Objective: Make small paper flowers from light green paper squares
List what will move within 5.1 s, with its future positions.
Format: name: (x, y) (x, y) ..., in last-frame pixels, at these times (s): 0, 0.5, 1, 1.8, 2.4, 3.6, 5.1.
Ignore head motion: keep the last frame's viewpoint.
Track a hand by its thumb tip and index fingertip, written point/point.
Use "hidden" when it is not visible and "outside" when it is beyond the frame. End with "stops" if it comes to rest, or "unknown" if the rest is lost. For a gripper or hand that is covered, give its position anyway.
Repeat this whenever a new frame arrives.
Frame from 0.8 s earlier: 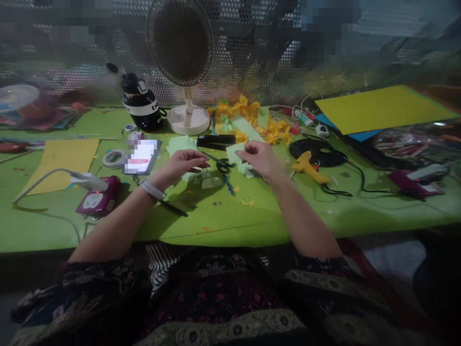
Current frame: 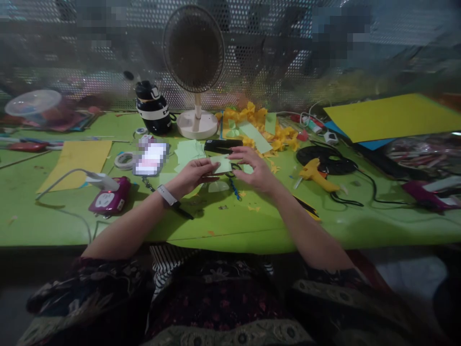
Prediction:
left hand: (220, 164)/(212, 170) (221, 164)/(221, 164) (225, 170)/(226, 168) (224, 170)/(225, 170) (225, 172)/(226, 169) (224, 173)/(222, 176) (221, 168)/(216, 171)
right hand: (232, 170)/(227, 159) (226, 164)/(229, 166) (224, 166)/(229, 168) (224, 166)/(229, 168) (222, 167)/(233, 174) (222, 171)/(230, 177) (224, 175)/(220, 176)

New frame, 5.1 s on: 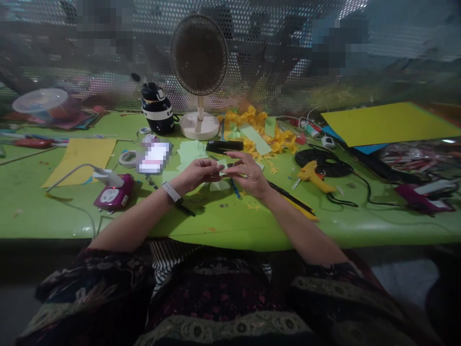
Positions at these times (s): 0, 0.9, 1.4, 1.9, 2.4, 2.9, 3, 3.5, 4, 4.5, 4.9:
black-handled scissors: (222, 162) (222, 162) (222, 162) (222, 162) (222, 162) (222, 162) (222, 162) (231, 170) (238, 162) (230, 168) (228, 169)
light green paper square: (223, 168) (226, 169) (225, 170) (227, 175) (228, 173) (224, 168) (224, 166) (216, 161) (217, 160) (213, 151) (213, 151)
left hand: (223, 168)/(218, 170) (226, 173)/(229, 172) (228, 173)/(229, 174) (228, 177)/(226, 181) (229, 177)/(225, 182) (226, 171)/(223, 174) (225, 169)/(221, 171) (219, 162)/(214, 163) (217, 160)/(215, 162) (215, 151)/(210, 156) (214, 152)/(210, 156)
right hand: (226, 174)/(222, 175) (225, 168)/(229, 169) (224, 168)/(230, 169) (224, 169)/(233, 177) (225, 167)/(232, 177) (225, 161)/(231, 175) (227, 160)/(233, 170) (233, 178)/(240, 179) (239, 174)/(243, 172) (221, 175)/(231, 175) (220, 177)/(227, 177)

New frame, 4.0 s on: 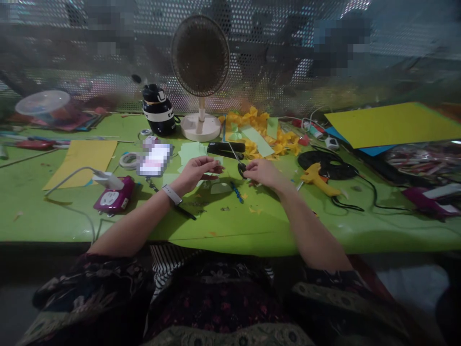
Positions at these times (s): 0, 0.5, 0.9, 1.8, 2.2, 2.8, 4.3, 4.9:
black-handled scissors: (239, 164) (231, 171) (230, 172) (230, 172) (230, 172) (230, 171) (233, 165) (234, 168)
light green paper square: (218, 162) (214, 153) (214, 153) (212, 153) (212, 153) (215, 159) (216, 163) (216, 165)
left hand: (218, 162)/(216, 164) (216, 154)/(211, 159) (215, 154)/(211, 158) (214, 153)/(210, 159) (213, 153)/(209, 157) (217, 156)/(213, 161) (211, 157)/(213, 160) (220, 168)/(217, 163)
right hand: (241, 177)/(245, 174) (222, 178)/(233, 177) (221, 180)/(228, 179) (220, 178)/(232, 179) (221, 178)/(232, 181) (222, 177)/(232, 181) (232, 174)/(239, 175) (234, 175)/(238, 173)

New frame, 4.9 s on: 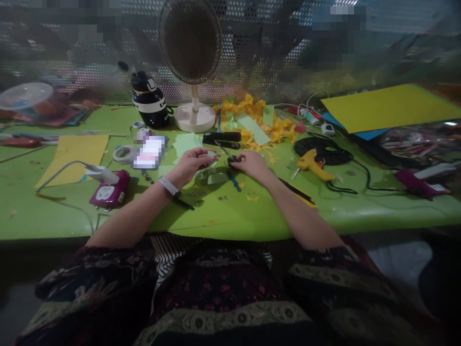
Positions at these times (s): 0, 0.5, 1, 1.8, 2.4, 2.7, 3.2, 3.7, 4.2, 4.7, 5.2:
light green paper piece: (217, 178) (217, 178) (217, 178) (219, 176) (223, 174) (223, 172) (219, 167) (218, 168) (221, 168) stops
light green paper square: (212, 155) (221, 163) (226, 164) (225, 171) (225, 170) (224, 170) (219, 165) stops
left hand: (216, 158)/(214, 153) (223, 159)/(216, 154) (215, 149)/(212, 146) (218, 181)/(213, 178) (218, 182)/(222, 181) (214, 183)/(220, 182) (217, 162)/(212, 151) (219, 161)/(216, 152) (220, 167)/(219, 157) stops
right hand: (231, 165)/(235, 163) (216, 167)/(221, 170) (223, 163)/(227, 166) (231, 170)/(237, 170) (224, 168)/(233, 173) (221, 172)/(229, 175) (221, 160)/(228, 167) (221, 170)/(229, 175) (221, 166)/(230, 172) stops

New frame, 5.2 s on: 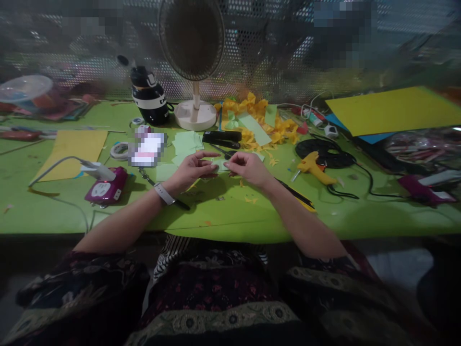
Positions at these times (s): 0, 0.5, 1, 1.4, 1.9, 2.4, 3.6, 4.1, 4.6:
black stapler: (222, 138) (222, 138) (222, 138) (222, 138) (222, 138) (222, 138) (221, 145) (219, 172) (219, 180)
light green paper piece: (220, 167) (221, 167) (221, 168) (222, 170) (223, 171) (232, 173) (245, 175) (236, 184) (236, 182)
light green paper square: (220, 165) (221, 165) (221, 166) (222, 168) (223, 169) (232, 171) (245, 174) (236, 183) (236, 181)
left hand: (219, 168)/(219, 156) (219, 167)/(217, 157) (221, 167)/(216, 169) (220, 168)/(215, 171) (221, 168)/(213, 170) (227, 177)/(221, 172) (222, 153)/(217, 143) (217, 180)/(215, 171) (214, 187)/(212, 180)
right hand: (219, 165)/(229, 168) (224, 166)/(226, 154) (222, 168)/(226, 167) (221, 170)/(228, 169) (223, 168)/(228, 168) (232, 175)/(239, 177) (247, 179)/(256, 180) (238, 185)/(245, 186) (236, 185)/(239, 185)

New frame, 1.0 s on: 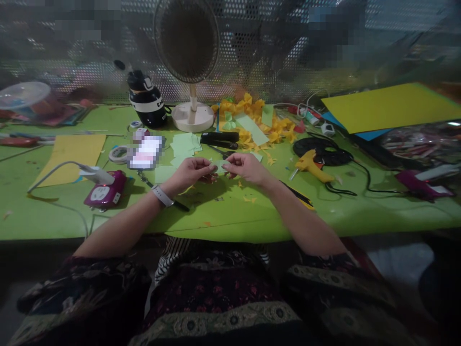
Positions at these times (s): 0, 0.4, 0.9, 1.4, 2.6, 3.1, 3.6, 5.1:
black stapler: (220, 139) (220, 139) (220, 139) (220, 139) (219, 146) (218, 172) (218, 181) hidden
light green paper piece: (220, 169) (220, 171) (221, 171) (230, 174) (244, 175) (235, 184) (234, 182) (236, 178)
light green paper square: (220, 167) (220, 169) (221, 169) (231, 172) (244, 174) (235, 183) (235, 181) (236, 177)
left hand: (219, 168)/(214, 170) (219, 169)/(214, 172) (220, 169)/(212, 171) (226, 177)/(220, 173) (220, 154)/(215, 145) (216, 181)/(213, 172) (213, 188)/(211, 181) unknown
right hand: (220, 169)/(225, 168) (220, 171)/(226, 170) (222, 169)/(226, 168) (231, 175)/(238, 177) (246, 179)/(254, 180) (237, 185)/(244, 187) (235, 185)/(238, 186) (236, 185)/(238, 185)

